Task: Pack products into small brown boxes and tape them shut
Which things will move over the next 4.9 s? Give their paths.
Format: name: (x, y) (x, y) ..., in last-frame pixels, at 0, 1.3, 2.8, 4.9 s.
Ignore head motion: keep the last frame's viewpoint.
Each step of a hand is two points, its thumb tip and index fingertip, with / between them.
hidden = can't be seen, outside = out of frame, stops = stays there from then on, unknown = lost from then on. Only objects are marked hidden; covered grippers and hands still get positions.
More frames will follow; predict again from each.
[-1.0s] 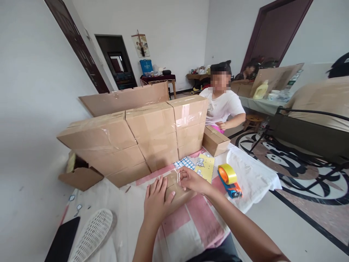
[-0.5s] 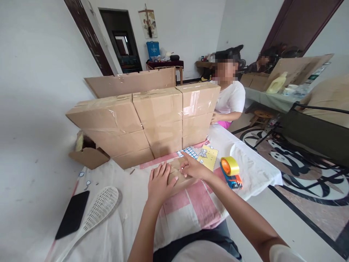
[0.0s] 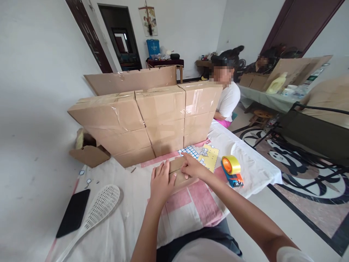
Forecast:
left hand: (173, 173)/(169, 161) (169, 174)/(174, 165) (157, 165)/(162, 168) (156, 164)/(161, 168)
right hand: (181, 171)/(180, 153) (180, 171)/(180, 160) (187, 208)/(179, 190) unknown

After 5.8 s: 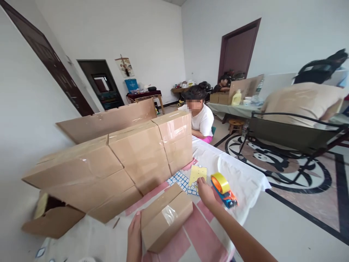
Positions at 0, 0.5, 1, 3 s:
small taped brown box: (166, 217) (166, 217) (165, 217) (154, 227)
left hand: (142, 211)/(148, 212) (141, 212)/(146, 212) (140, 213)/(145, 213) (124, 227)/(132, 222)
right hand: (201, 185)/(198, 185) (202, 189)/(198, 187) (201, 186)/(199, 182) (179, 201)/(174, 201)

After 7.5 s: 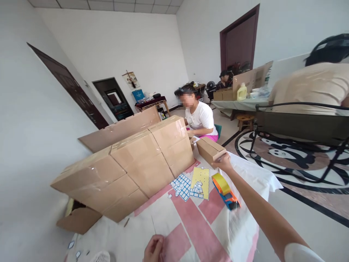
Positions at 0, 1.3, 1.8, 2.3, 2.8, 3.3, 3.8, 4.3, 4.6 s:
small taped brown box: (211, 151) (204, 149) stops
tape dispenser with yellow tape: (225, 191) hidden (211, 179) (221, 176) (201, 200) (218, 209) (225, 169) stops
small brown box with tabbed flaps: (78, 217) (78, 217) (78, 217) (78, 217) (78, 217) (78, 217) (78, 217) (76, 210) (75, 209)
left hand: (163, 237)/(163, 242) (167, 244)/(168, 247) (171, 242)/(172, 246) (173, 234)/(174, 239) (185, 183)/(190, 179) (199, 199)/(198, 191) (126, 249)/(132, 241) (74, 218)/(62, 215) (71, 211)/(70, 215)

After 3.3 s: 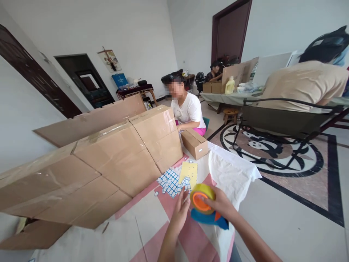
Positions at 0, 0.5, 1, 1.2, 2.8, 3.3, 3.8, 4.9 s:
tape dispenser with yellow tape: (206, 205) (213, 163) stops
small brown box with tabbed flaps: (33, 233) (33, 233) (31, 224) (31, 223) outside outside outside (146, 260)
left hand: (188, 197)/(186, 188) outside/(112, 248) (28, 235)/(8, 233) (23, 226)/(22, 231) outside (133, 223)/(132, 230) outside outside
right hand: (202, 196)/(204, 190) (207, 158)/(214, 155) (192, 202)/(195, 190) (191, 214)/(191, 203) outside/(167, 249) unknown

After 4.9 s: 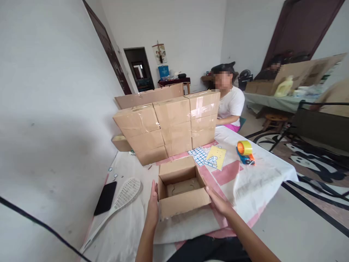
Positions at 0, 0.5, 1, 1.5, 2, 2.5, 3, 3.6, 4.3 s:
small brown box with tabbed flaps: (182, 188) (180, 184) (179, 181) (177, 178) (182, 173) (183, 173) (182, 174) (179, 179) (184, 170)
green and white product packet: hidden hidden hidden (141, 154) (185, 181) (188, 184) (188, 185) (188, 183) (187, 170)
left hand: (152, 191)/(152, 181) (138, 151)/(135, 148) unknown
right hand: (206, 186)/(199, 179) (208, 197)/(208, 190) unknown

